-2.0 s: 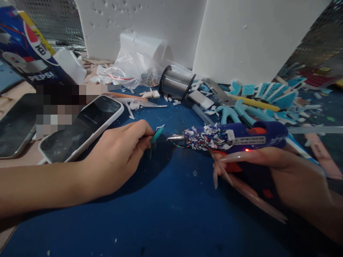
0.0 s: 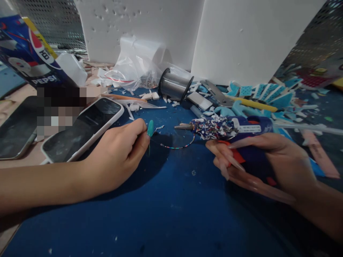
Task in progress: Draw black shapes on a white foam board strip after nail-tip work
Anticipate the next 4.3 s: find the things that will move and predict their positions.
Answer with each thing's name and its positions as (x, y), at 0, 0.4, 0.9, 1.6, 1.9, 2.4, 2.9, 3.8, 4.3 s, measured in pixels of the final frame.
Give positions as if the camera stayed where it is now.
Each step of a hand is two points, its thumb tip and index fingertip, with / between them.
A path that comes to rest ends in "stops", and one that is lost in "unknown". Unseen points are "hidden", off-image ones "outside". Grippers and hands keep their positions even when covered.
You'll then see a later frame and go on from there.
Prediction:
blue hot glue gun: (240, 130) (240, 134) (226, 124) (303, 153) (310, 165) (307, 159) (336, 164) stops
string of small colored beads: (178, 147) (180, 148) (181, 152) (194, 155) (198, 156) (205, 157) (192, 156) (174, 156) (182, 152)
left hand: (145, 134)/(140, 147) (144, 138)/(139, 149) (145, 141)/(138, 152) (167, 159)/(158, 166) (213, 160)/(206, 172) (179, 159)/(171, 171) (156, 178)/(153, 185) (144, 139)/(143, 155) (150, 136)/(145, 155)
right hand: (236, 139)/(236, 166) (238, 144)/(232, 172) (242, 141)/(247, 156) outside outside (335, 178)/outside unknown

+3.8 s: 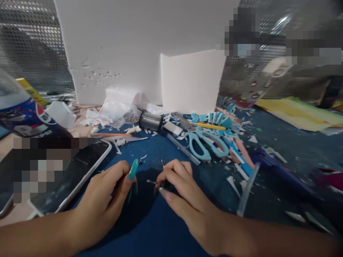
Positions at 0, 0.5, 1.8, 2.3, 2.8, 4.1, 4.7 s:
string of small colored beads: (153, 183) (158, 178) (158, 179) (153, 176) (153, 177) (155, 198) (159, 190)
left hand: (129, 173)/(129, 187) (133, 170)/(131, 186) (135, 184)/(128, 199) (122, 170)/(122, 185) (117, 179)/(120, 194) (155, 207)/(141, 221) (154, 205)/(140, 217)
right hand: (167, 187)/(159, 192) (163, 169)/(167, 197) (161, 168)/(163, 195) (165, 168)/(167, 192) (172, 164)/(176, 182) (154, 183)/(167, 199) (169, 182)/(169, 185)

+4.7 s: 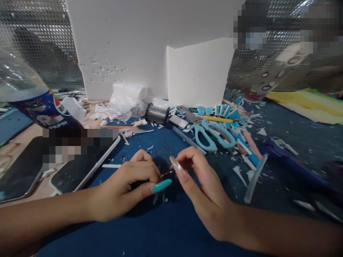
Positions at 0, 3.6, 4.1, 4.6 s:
string of small colored beads: (167, 173) (147, 149) stops
light blue scissors: (207, 131) hidden hidden (208, 167)
left hand: (163, 186)/(151, 197) (143, 159)/(144, 176) stops

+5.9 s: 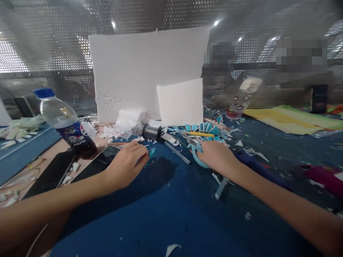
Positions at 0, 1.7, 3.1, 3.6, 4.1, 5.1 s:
small white foam board: (182, 103) hidden (158, 229) hidden hidden (161, 203)
green craft knife: hidden hidden (203, 170) (209, 164) (266, 155) (240, 146)

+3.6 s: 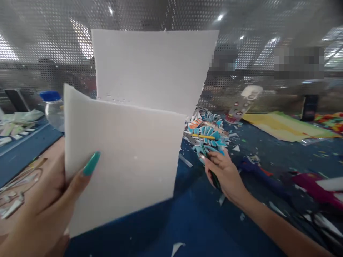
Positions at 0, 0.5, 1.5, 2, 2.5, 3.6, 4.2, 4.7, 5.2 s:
green craft knife: (213, 173) (263, 166) (244, 155) (157, 166) (156, 164) (151, 161) (152, 162) (164, 161) (154, 165)
right hand: (201, 156)/(205, 158) (248, 173)/(259, 166) (240, 158)/(238, 148) (165, 171)/(145, 167) (152, 167)/(139, 156) (158, 161)/(141, 162) (164, 163)/(144, 162) (173, 159)/(156, 162) (165, 170)/(142, 166)

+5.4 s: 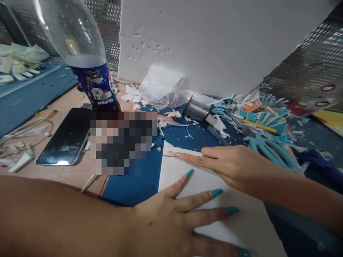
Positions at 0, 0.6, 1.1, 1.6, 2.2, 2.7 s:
green craft knife: (193, 156) (196, 167) (199, 166) (201, 168) (199, 168) hidden
right hand: (211, 160)/(178, 152) (209, 173)/(175, 163) (211, 171)/(175, 161) (211, 172)/(175, 163) (206, 175)/(173, 164) unknown

